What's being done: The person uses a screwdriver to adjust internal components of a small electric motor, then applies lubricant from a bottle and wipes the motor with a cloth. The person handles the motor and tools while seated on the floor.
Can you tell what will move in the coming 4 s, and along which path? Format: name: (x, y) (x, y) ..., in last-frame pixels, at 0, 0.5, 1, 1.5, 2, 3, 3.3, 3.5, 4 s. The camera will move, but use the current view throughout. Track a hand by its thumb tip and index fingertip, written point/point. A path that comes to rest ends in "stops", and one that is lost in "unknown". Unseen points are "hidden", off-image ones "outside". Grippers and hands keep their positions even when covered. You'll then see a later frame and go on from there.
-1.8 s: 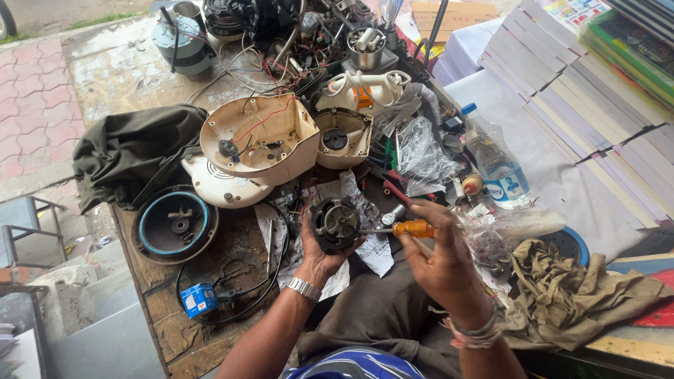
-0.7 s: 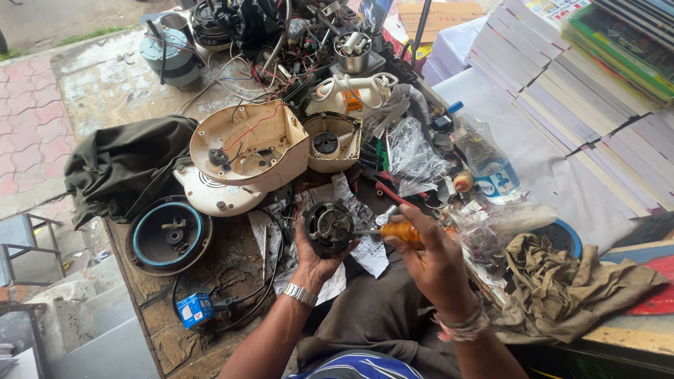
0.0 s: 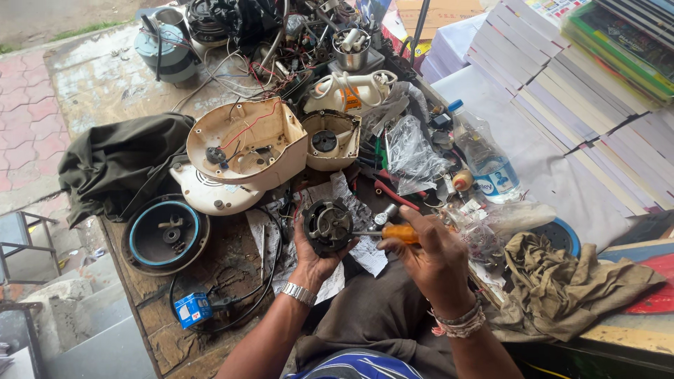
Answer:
right hand: (386, 241)/(403, 203) (393, 245)/(397, 217) (381, 242)/(404, 203) (390, 245)/(398, 215) (390, 238)/(408, 204) (386, 237)/(410, 205) (386, 241)/(402, 207) (393, 246)/(397, 219) (391, 240)/(406, 213)

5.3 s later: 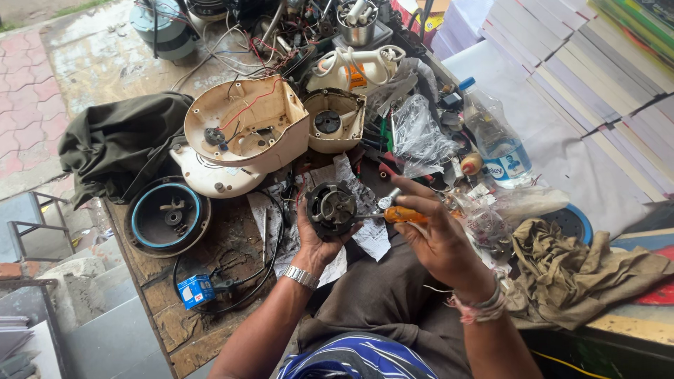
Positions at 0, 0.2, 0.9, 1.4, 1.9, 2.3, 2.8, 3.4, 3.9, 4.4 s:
orange-handled screwdriver: (389, 215) (389, 216) (395, 216) (365, 213) (353, 202) (349, 204) (349, 202) (349, 201) (351, 201) (344, 203)
right hand: (397, 230)/(402, 205) (394, 217)/(404, 194) (409, 231)/(437, 204) (370, 225)/(388, 202) (353, 216)/(366, 175) (352, 212)/(365, 186) (349, 214)/(363, 177) (351, 214)/(356, 182) (351, 213)/(370, 170) (348, 217)/(349, 187)

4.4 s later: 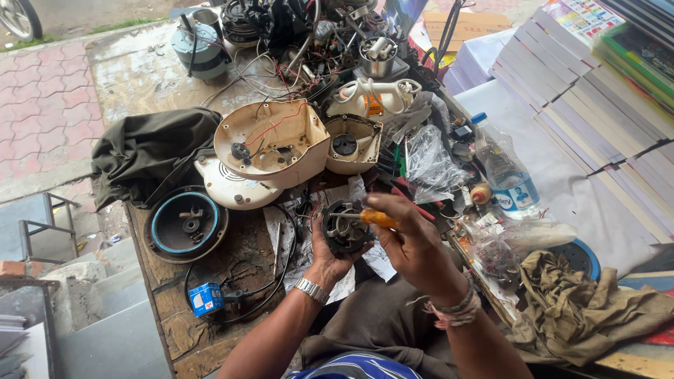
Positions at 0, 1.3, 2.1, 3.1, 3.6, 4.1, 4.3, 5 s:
right hand: (369, 229)/(372, 200) (369, 223)/(380, 198) (356, 224)/(368, 187) (361, 225)/(366, 194) (357, 219)/(371, 190) (361, 227)/(361, 206) (354, 225)/(358, 187) (358, 219)/(363, 188)

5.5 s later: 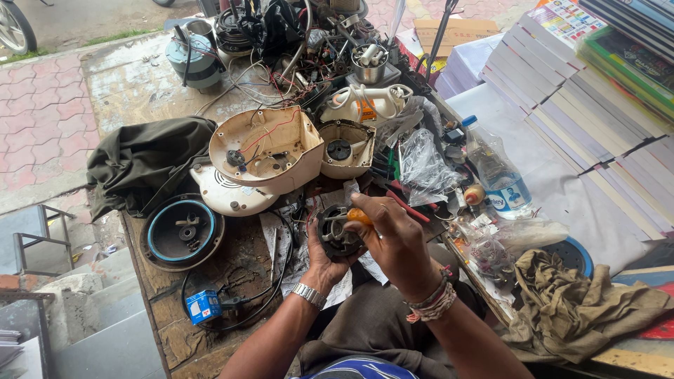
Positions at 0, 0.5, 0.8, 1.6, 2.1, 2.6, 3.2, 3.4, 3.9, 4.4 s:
orange-handled screwdriver: (353, 216) (354, 217) (364, 214) (417, 244) (411, 240) (411, 239) (406, 240) (402, 237) (401, 239) (395, 244)
right hand: (347, 225)/(355, 191) (360, 220)/(354, 201) (373, 221)/(384, 199) (430, 253)/(449, 229) (422, 244)/(446, 222) (421, 242)/(444, 220) (411, 242)/(436, 220) (405, 243)/(424, 220) (406, 251)/(414, 225) (394, 246)/(400, 230)

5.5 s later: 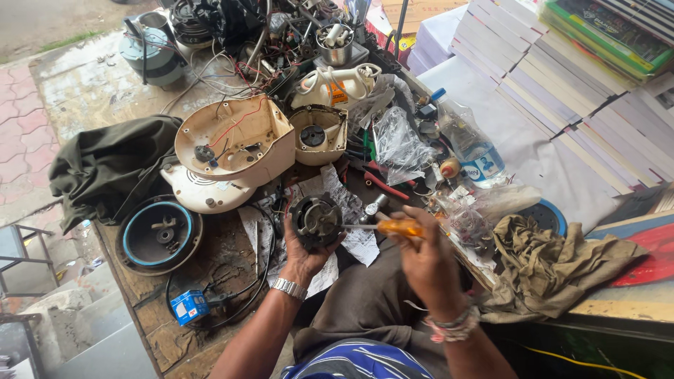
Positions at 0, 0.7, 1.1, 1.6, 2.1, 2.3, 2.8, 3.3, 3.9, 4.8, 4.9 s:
small electric motor: (317, 221) (288, 219) (300, 220) (305, 221) (309, 215) (317, 215) (316, 214) (305, 211) (310, 205) stops
orange-handled screwdriver: (381, 226) (338, 214) hidden hidden hidden hidden hidden (332, 224) (376, 239) stops
left hand: (285, 215)/(319, 208) (274, 220)/(289, 210) (295, 221)/(292, 207) (300, 222)/(289, 204) (310, 222)/(294, 201) (316, 221)/(302, 198) (319, 223)/(303, 199) (293, 196)/(305, 199) (303, 207)/(272, 197) (313, 225)/(319, 191) (312, 225)/(318, 192)
right hand: (393, 235)/(405, 211) (354, 245)/(346, 241) (326, 240)/(335, 217) (318, 243)/(335, 214) (330, 240)/(337, 215) (332, 244)/(346, 212) (347, 234)/(343, 214) (347, 246)/(346, 221) (383, 257)/(392, 245) (387, 265)/(390, 250) (387, 265)/(389, 250)

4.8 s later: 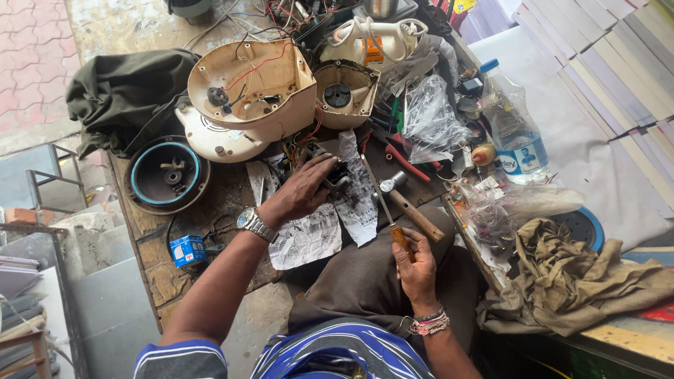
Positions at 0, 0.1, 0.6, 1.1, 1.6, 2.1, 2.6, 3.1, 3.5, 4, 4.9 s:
orange-handled screwdriver: (390, 219) (390, 218) (381, 227) (379, 226) (380, 227) (371, 232) (369, 227) (369, 228) (375, 222) (367, 223) (416, 219)
left hand: (324, 193)/(335, 158) (323, 193)/(334, 159) (329, 193)/(340, 155) (350, 189)/(347, 160) (344, 189)/(343, 165) (342, 193)/(342, 168) (343, 195)/(344, 169) (341, 196)/(344, 168) (341, 194)/(341, 166) stops
right hand: (395, 247)/(401, 231) (395, 246)/(400, 231) (393, 253)/(394, 238) (387, 252)/(394, 237) (389, 250)/(393, 235) (376, 254)/(383, 233) (375, 248)/(376, 227) (380, 241)/(370, 230) (378, 243)/(384, 236) (372, 239)/(377, 225) (418, 239)/(431, 226)

